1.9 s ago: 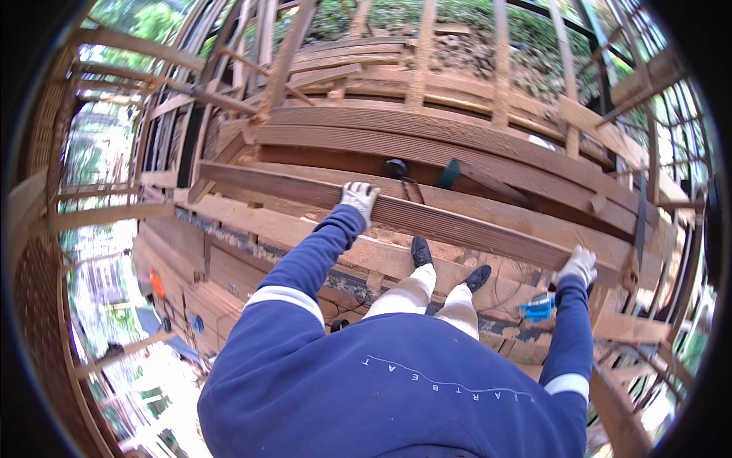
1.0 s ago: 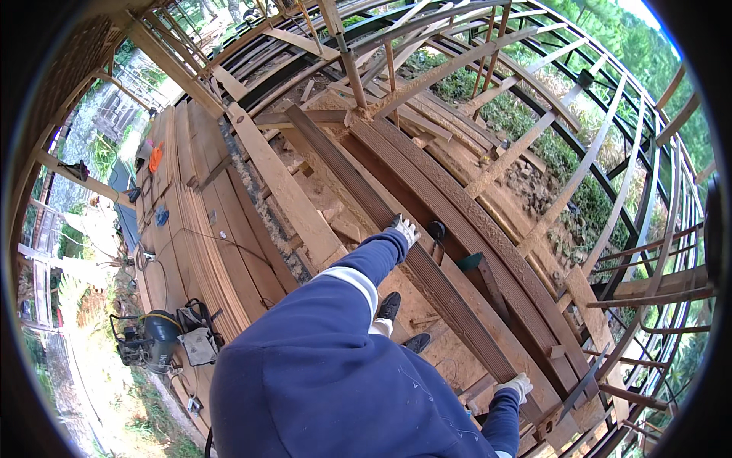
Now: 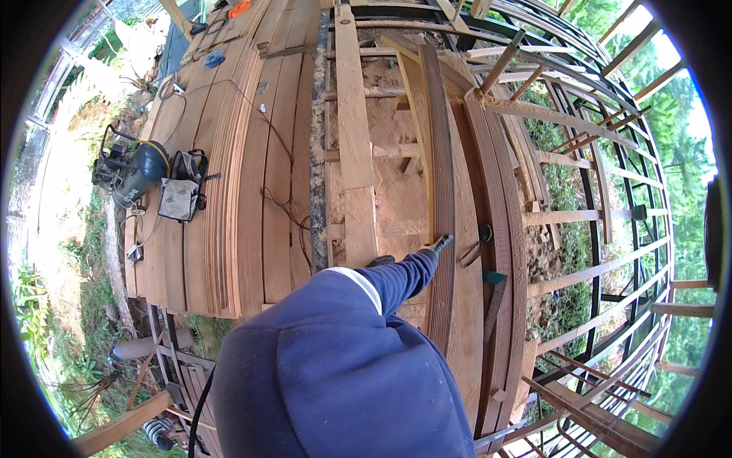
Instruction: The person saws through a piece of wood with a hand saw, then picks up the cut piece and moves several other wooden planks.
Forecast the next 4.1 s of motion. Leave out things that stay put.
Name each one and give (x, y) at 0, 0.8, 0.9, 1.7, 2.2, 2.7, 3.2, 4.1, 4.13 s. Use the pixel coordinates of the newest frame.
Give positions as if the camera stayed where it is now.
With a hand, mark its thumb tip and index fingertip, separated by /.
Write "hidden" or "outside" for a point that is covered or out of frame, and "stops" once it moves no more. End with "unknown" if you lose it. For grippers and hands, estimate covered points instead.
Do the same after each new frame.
grooved brown plank: (441, 229) (362, 296) (358, 302) (369, 311) hidden hidden hidden (408, 329) (408, 329)
black tape measure with strap: (486, 234) (486, 234) (486, 234) (486, 234) (486, 234) (486, 234) (488, 234) (500, 261) (499, 258)
left hand: (450, 255)/(438, 267) (391, 263)/(377, 266) (392, 262)/(376, 262) (353, 239)/(342, 240) (318, 266)/(307, 264) (381, 266)/(373, 261) (485, 258)/(491, 250) (495, 272)/(494, 270) (495, 271)/(494, 268)
right hand: (436, 403)/(452, 398) (383, 414)/(405, 410) (378, 408)/(400, 402) (402, 382)/(406, 378) (389, 379)/(394, 379) (343, 405)/(345, 407) (364, 376)/(368, 378) (332, 341)/(326, 341) (341, 344)/(335, 345)

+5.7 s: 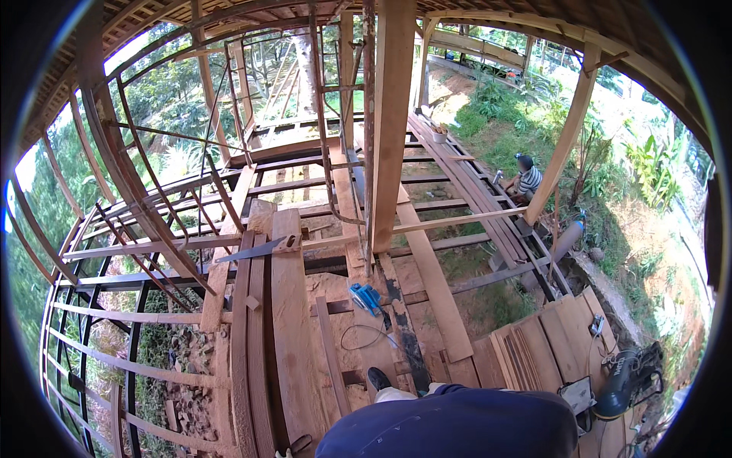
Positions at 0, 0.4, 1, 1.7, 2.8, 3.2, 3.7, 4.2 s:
try square with teal handle: hidden (424, 379) hidden hidden (426, 370) (440, 345) (456, 314) hidden
small wooden block: (252, 302) (252, 302) (252, 302) (252, 302) (252, 302) (252, 302) (250, 301) (274, 371)
left hand: (304, 447)/(276, 436) outside outside outside (298, 435)/(280, 431) (283, 370)/(271, 367) (263, 306)/(246, 307) (285, 376)/(277, 373)
right hand: (422, 395)/(428, 391) (425, 389)/(431, 383) (409, 373)/(411, 368) (412, 367)/(413, 361) (425, 377)/(431, 372) (434, 361)/(439, 359) (456, 322)/(460, 319) (427, 315)/(427, 312)

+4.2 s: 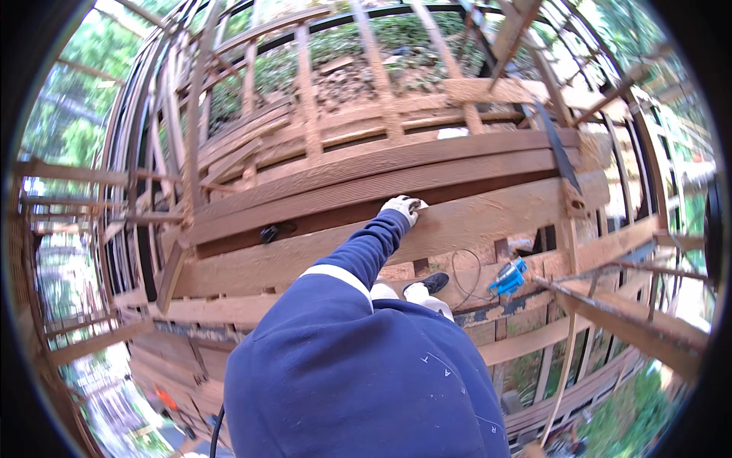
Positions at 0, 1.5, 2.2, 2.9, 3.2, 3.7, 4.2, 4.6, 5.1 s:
try square with teal handle: hidden (592, 201) (591, 212) (591, 211) (575, 243) (506, 307) (441, 352) hidden hidden
small wooden block: (421, 205) (367, 206) stops
hand saw with wooden handle: (564, 164) (574, 164) (587, 174) (593, 183) (592, 191) stops
left hand: (417, 213)/(420, 201) (487, 207)/(478, 181) unknown
right hand: (470, 375)/(473, 374) (569, 220)/(589, 202) (572, 219)/(587, 211) (571, 217)/(586, 211) (550, 249)/(571, 244) (388, 379)/(386, 384) (430, 354)/(433, 356) (436, 314)/(438, 316) (389, 314)/(392, 313)

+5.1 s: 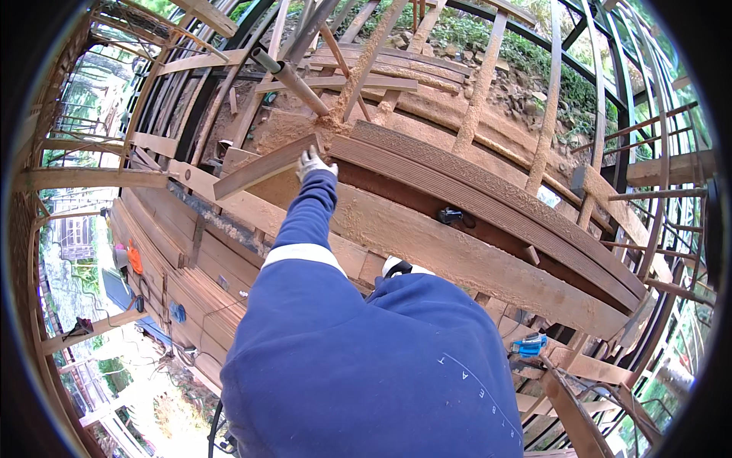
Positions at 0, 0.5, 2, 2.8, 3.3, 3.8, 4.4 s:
try square with teal handle: hidden hidden (437, 339) (526, 333) (531, 304) hidden hidden
long grooved brown plank: (503, 214) (503, 214) (503, 214) (503, 214) (488, 257) (485, 259) (485, 242)
left hand: (330, 163)/(305, 142) (278, 177)/(266, 147) (338, 158)/(342, 129) (311, 169)/(326, 126) (287, 211)/(299, 169) (285, 218)/(293, 176) (277, 195)/(281, 175)
right hand: (474, 337)/(474, 336) (464, 361)/(465, 359) (426, 339)/(427, 340) (523, 321)/(520, 321) (529, 285)/(525, 289) (538, 283)/(536, 278) (508, 262)/(512, 268)

